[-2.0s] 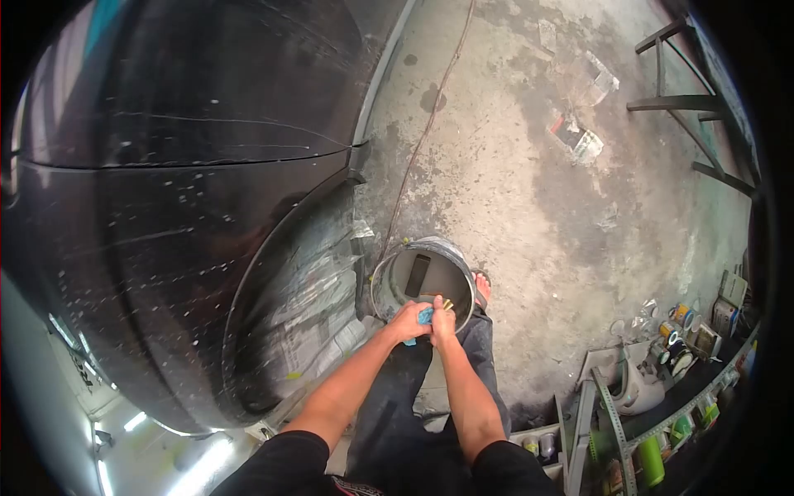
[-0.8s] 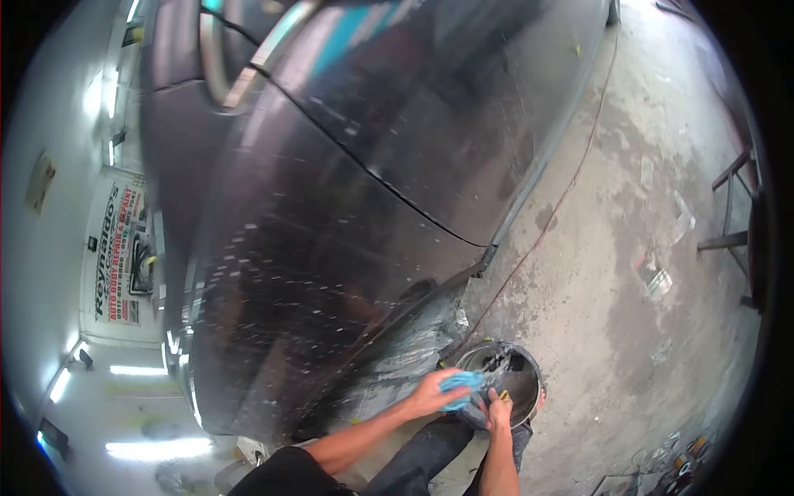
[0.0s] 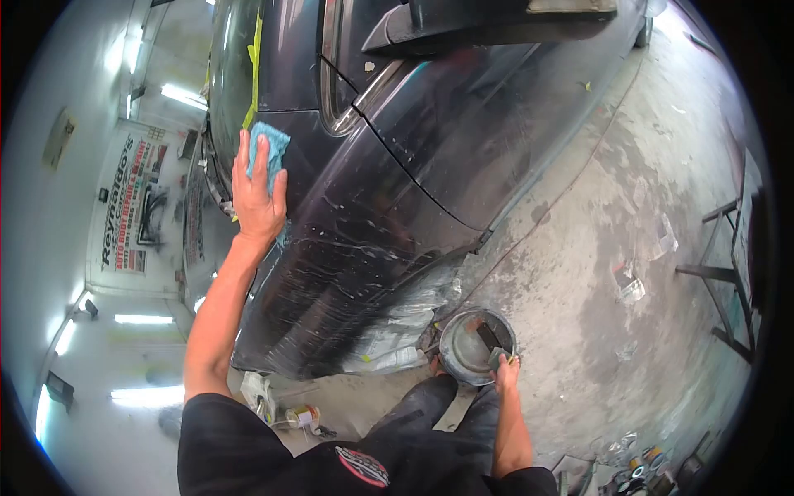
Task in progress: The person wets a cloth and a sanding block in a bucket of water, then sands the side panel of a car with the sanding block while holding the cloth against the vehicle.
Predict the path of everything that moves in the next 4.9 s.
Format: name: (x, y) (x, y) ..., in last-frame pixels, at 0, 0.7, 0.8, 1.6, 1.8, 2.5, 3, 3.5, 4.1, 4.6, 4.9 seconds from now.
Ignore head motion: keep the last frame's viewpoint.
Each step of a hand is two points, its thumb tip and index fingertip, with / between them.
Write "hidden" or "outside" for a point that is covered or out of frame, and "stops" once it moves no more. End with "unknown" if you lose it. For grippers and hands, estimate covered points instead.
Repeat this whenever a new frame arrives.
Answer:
blue cloth: (268, 151) (298, 46) (300, 47) (286, 27) (286, 24) (284, 22) (279, 32) (281, 24) (282, 21) (280, 41) (280, 59)
grey and yellow sanding block: (499, 358) (496, 349) (494, 342) (387, 203) (290, 147) (299, 132) (287, 161) (284, 172) (276, 196) (304, 148) (310, 136)
left hand: (283, 169)/(264, 134) (301, 66)/(306, 29) (303, 68)/(311, 31) (299, 21)/outside (295, 14)/outside (291, 11)/outside stops
right hand: (502, 355)/(517, 352) (498, 346)/(512, 341) (493, 339)/(504, 337) (379, 212)/(393, 183) (281, 165)/(294, 128) (297, 151)/(306, 117) (266, 188)/(291, 160) (260, 196)/(290, 166) (254, 215)/(287, 187) (277, 173)/(315, 145) (293, 152)/(325, 129)

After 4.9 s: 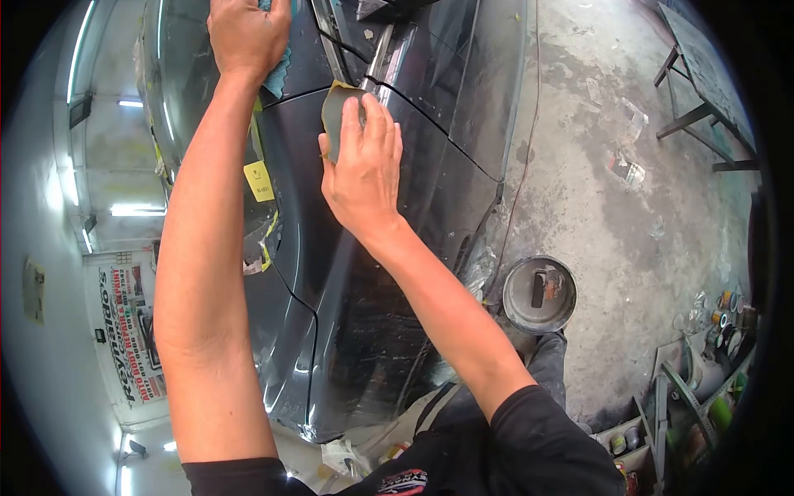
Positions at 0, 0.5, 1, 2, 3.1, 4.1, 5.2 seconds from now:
blue cloth: (275, 43) (277, 64) (273, 29) (275, 39) (270, 11) (268, 27) (272, 39)
grey and yellow sanding block: (340, 114) (339, 120) (324, 179) (321, 125) (315, 124) (304, 136) (292, 207)
right hand: (323, 141)/(357, 98) (316, 154)/(353, 109) (306, 220)/(340, 167) (335, 164)/(333, 98) (326, 162)/(318, 100) (326, 169)/(303, 109) (305, 231)/(295, 179)

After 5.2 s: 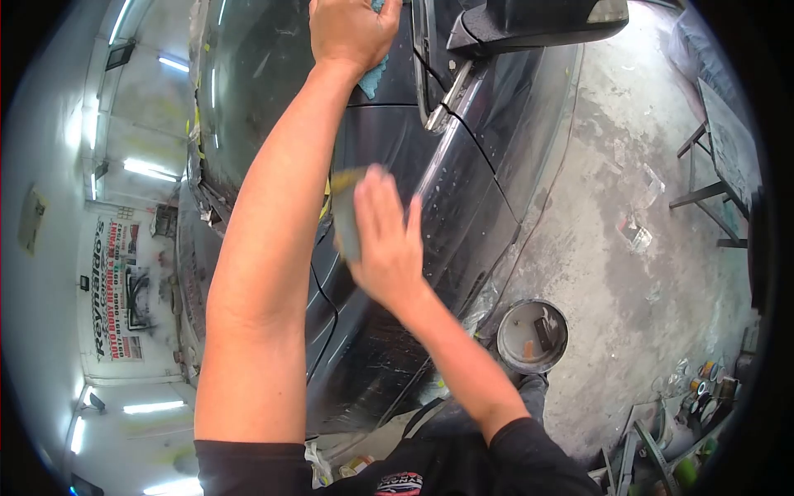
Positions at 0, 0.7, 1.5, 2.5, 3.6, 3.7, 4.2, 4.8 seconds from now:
blue cloth: (375, 43) (375, 46) (376, 42) (375, 47) (370, 72) (370, 73) (373, 71) (235, 241)
grey and yellow sanding block: (351, 207) (375, 201) (399, 137) (363, 245) (363, 234) (404, 157) (416, 133) (364, 227)
left hand: outside outside outside outside outside outside outside (231, 243)/(227, 223)
right hand: (355, 232)/(363, 182) (362, 226)/(394, 175) (385, 172)/(415, 121) (346, 264)/(383, 219) (339, 266)/(380, 221) (372, 187)/(419, 152) (391, 158)/(429, 126) (333, 256)/(378, 221)

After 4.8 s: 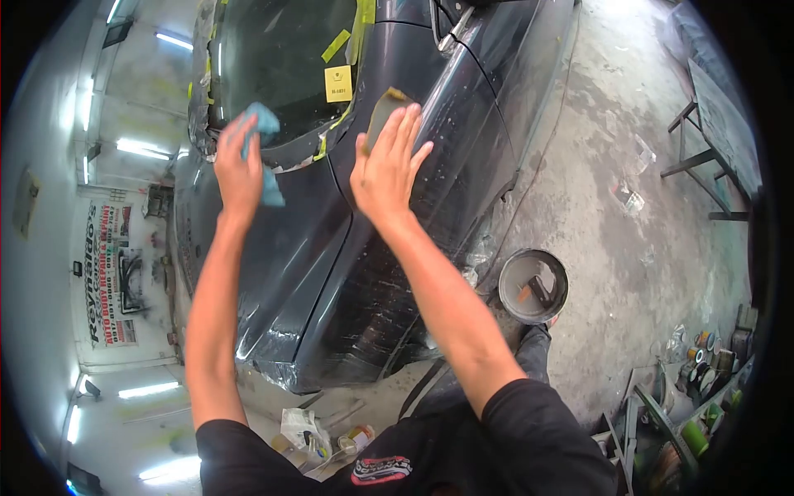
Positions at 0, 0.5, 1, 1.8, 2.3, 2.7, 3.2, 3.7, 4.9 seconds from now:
blue cloth: (259, 134) (282, 198) stops
grey and yellow sanding block: (386, 117) (368, 139) (352, 179) (365, 126) (355, 174) (339, 197) (350, 152) (374, 44) (426, 49)
left hand: (255, 136)/(254, 116) (285, 202)/(280, 185) stops
right hand: (355, 145)/(399, 112) (358, 167)/(386, 128) (360, 197)/(363, 159) (374, 149)/(376, 106) (370, 181)/(364, 146) (355, 212)/(341, 179) (370, 164)/(362, 127) (380, 72)/(386, 27) (405, 60)/(439, 47)

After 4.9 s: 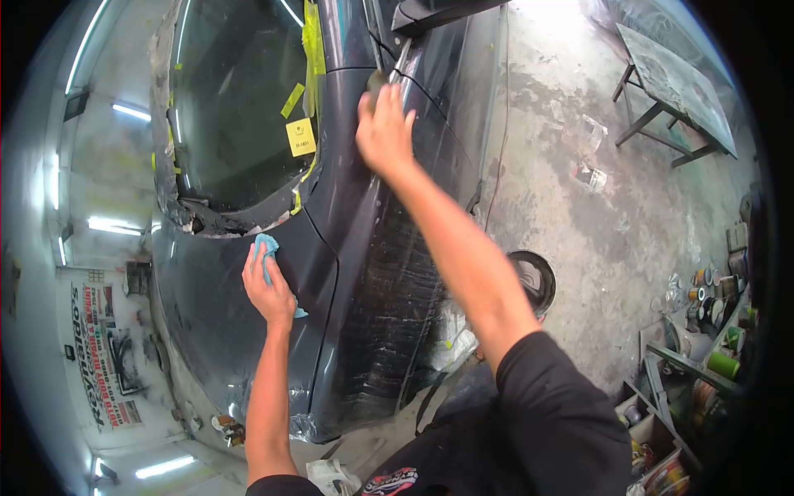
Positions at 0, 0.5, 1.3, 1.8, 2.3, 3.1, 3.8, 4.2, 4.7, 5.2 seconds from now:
blue cloth: (266, 255) (262, 258) (300, 262) stops
grey and yellow sanding block: (376, 89) (334, 265) (393, 125) (361, 106) (367, 103) (386, 102) (391, 105) (392, 98) (359, 99) (385, 101)
left hand: (268, 259)/(263, 244) (270, 259)/(257, 248) (306, 248)/(281, 252) stops
right hand: (359, 104)/(387, 85) (336, 278)/(336, 250) (411, 124)/(379, 118) (382, 117)/(342, 93) (389, 117)/(349, 93) (397, 118)/(361, 91) (404, 96)/(376, 96) (404, 92)/(370, 83) (381, 96)/(341, 86) (408, 94)/(369, 85)

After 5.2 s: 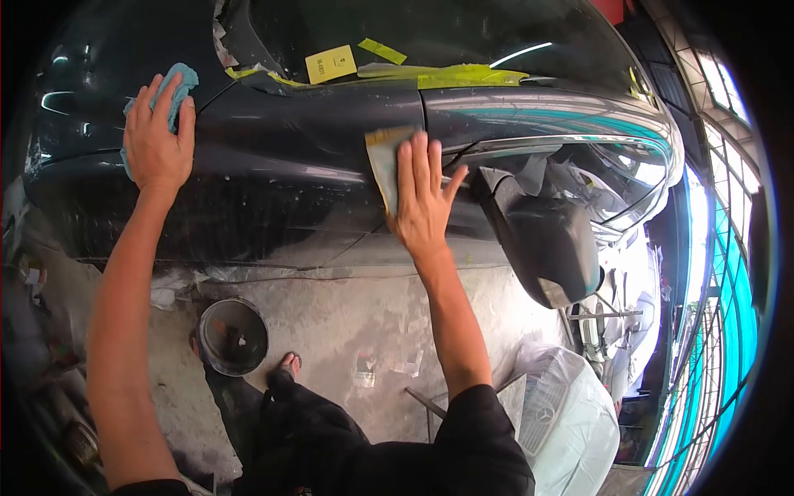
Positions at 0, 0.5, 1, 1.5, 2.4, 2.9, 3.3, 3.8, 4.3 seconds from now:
grey and yellow sanding block: (387, 166) (384, 164) (382, 127) (368, 121) (349, 127) (367, 127) (362, 134) (348, 129) (360, 126)
right hand: (400, 191)/(407, 147) (395, 189)/(403, 140) (393, 163)/(404, 99) (370, 156)/(386, 96) (360, 165)/(367, 96) (395, 152)/(390, 99) (383, 157)/(373, 106) (356, 166)/(363, 102) (387, 156)/(383, 98)

